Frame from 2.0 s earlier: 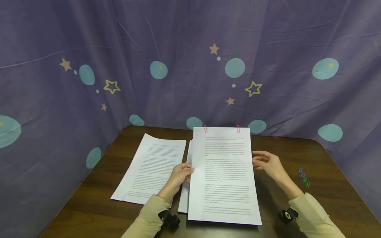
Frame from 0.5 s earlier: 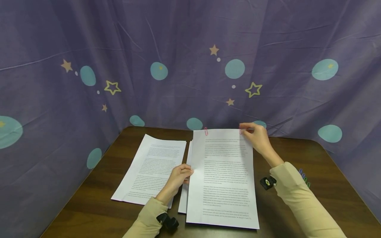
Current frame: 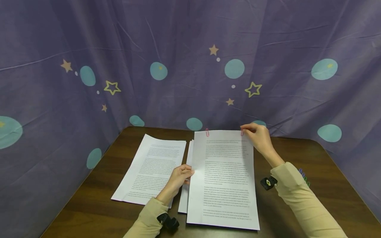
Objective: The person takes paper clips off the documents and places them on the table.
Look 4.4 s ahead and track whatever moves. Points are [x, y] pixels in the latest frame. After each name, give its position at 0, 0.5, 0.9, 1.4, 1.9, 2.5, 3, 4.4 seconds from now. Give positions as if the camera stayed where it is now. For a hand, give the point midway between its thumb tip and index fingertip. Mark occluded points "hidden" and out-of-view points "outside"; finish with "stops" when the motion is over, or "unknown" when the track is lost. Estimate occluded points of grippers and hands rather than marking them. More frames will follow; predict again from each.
pink paper clip: [242, 132] [245, 131] [251, 132] [260, 137] [271, 148] [293, 167] [309, 184] [312, 191]
right hand: [238, 128] [242, 126] [250, 128] [259, 133] [271, 144] [291, 163] [307, 180] [312, 188]

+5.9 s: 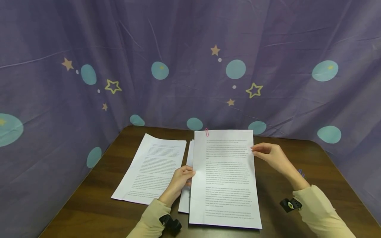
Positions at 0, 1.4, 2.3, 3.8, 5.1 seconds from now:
pink paper clip: [207, 133] [209, 134] [211, 135] [233, 142] [287, 172]
right hand: [248, 151] [211, 133] [206, 133] [229, 137] [284, 166]

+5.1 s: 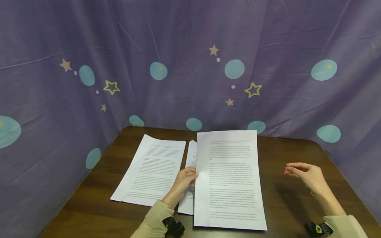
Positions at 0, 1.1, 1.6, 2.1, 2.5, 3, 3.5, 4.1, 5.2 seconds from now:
pink paper clip: [286, 172] [319, 194] [318, 197] [316, 199] [313, 200] stops
stack of printed white pages: [229, 177] [234, 177] [234, 178] [235, 178] [235, 178] [235, 177] [240, 176] [252, 175] [270, 178]
left hand: [195, 174] [199, 173] [199, 174] [200, 174] [200, 173] [201, 173] [205, 173] [216, 170] [236, 172]
right hand: [283, 166] [316, 191] unknown

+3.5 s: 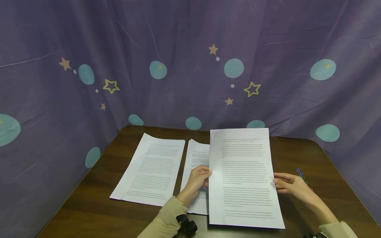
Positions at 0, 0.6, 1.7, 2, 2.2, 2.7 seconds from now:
stack of printed white pages: [243, 176] [255, 175] [272, 178] [274, 179] stops
left hand: [207, 172] [219, 170] [238, 171] [240, 172] [239, 173] [238, 175]
right hand: [271, 178] [280, 178] [297, 181] [297, 182] [296, 183] [294, 183]

